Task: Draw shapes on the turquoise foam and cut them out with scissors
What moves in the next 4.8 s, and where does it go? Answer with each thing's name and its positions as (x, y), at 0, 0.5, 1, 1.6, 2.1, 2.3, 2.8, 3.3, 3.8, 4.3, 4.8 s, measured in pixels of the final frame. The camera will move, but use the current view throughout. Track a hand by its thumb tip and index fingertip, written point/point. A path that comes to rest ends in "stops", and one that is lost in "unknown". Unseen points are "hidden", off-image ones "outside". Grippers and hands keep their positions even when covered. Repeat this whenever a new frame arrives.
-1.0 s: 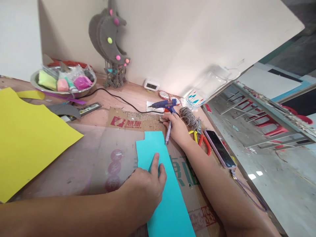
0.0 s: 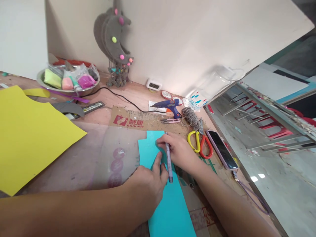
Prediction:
purple mechanical pencil: (169, 160) (168, 156) (177, 162) (178, 166) (171, 154) (177, 144) (194, 141) (184, 140) (184, 141) (183, 139) (184, 138)
small gray eraser: (157, 144) (155, 139) (160, 146) (158, 147) (159, 138) (166, 130) (167, 126) stops
left hand: (158, 183)/(163, 166) (156, 184)/(164, 167) (155, 184)/(164, 167) (155, 185)/(164, 169) (158, 183)/(161, 170) (157, 184)/(160, 174) (159, 184)/(162, 165) stops
right hand: (161, 144)/(158, 146) (160, 142)/(158, 144) (161, 144)/(160, 146) (160, 145)/(159, 148) (163, 140)/(161, 142) (168, 132)/(167, 129) (170, 131)/(167, 136) (165, 134)/(172, 140) (163, 135)/(170, 140) (162, 136)/(169, 140) (164, 136)/(172, 140)

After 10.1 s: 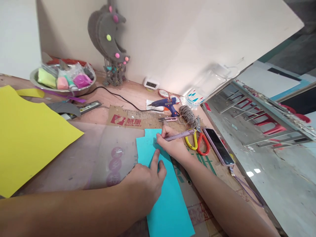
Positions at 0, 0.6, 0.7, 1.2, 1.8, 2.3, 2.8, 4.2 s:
purple mechanical pencil: (177, 136) (180, 138) (180, 137) (180, 137) (182, 137) (181, 137) (181, 136) (156, 152)
small gray eraser: (165, 124) (165, 124) (165, 124) (165, 124) (165, 124) (165, 124) (165, 124) (154, 142)
right hand: (157, 135)/(165, 139) (160, 135)/(168, 139) (160, 134)/(167, 139) (160, 136)/(168, 140) (162, 133)/(170, 138) (163, 135)/(171, 139) (161, 134)/(169, 139) (163, 146)/(157, 143)

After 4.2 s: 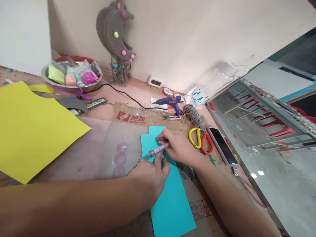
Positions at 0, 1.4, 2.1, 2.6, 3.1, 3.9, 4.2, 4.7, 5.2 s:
purple mechanical pencil: (159, 149) (169, 140) (167, 136) (168, 138) (157, 133) (164, 132) (163, 132) (169, 138) (161, 135)
small gray eraser: (157, 140) (165, 136) (162, 133) (164, 135) (157, 129) (161, 136) (160, 136) (159, 134) (158, 133)
left hand: (158, 178)/(164, 163) (157, 176)/(164, 161) (157, 178)/(164, 162) (155, 179)/(164, 162) (157, 176)/(165, 161) (160, 179)/(161, 170) (159, 178)/(163, 167) (159, 179)/(164, 168) (158, 178)/(163, 165)
right hand: (166, 143)/(161, 141) (169, 142)/(165, 139) (167, 139)/(164, 137) (167, 139)/(164, 137) (164, 136)/(160, 133) (163, 139)/(164, 138) (165, 137)/(164, 136) (166, 138)/(165, 138) (164, 138)/(160, 136)

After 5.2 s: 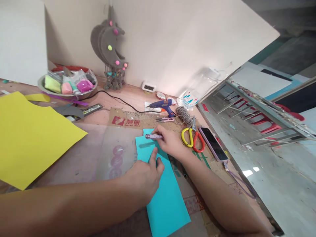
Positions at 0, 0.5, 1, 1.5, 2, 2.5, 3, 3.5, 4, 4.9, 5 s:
purple mechanical pencil: (155, 136) (162, 127) (179, 128) (182, 129) (179, 137) (179, 135) (177, 136) (175, 135) stops
small gray eraser: (152, 134) hidden hidden hidden (161, 127) stops
left hand: (154, 178)/(159, 165) (157, 176)/(159, 162) (160, 154)/(155, 141) (169, 200)/(167, 183) (162, 189)/(163, 165) stops
right hand: (158, 139)/(155, 137) (163, 130)/(160, 127) (172, 119)/(161, 126) (177, 118)/(163, 128) (157, 133)/(163, 136) (159, 133)/(165, 137) (157, 133)/(164, 137) (157, 135)/(164, 138) (159, 134)/(166, 137) (157, 132)/(164, 136) (157, 132)/(164, 136)

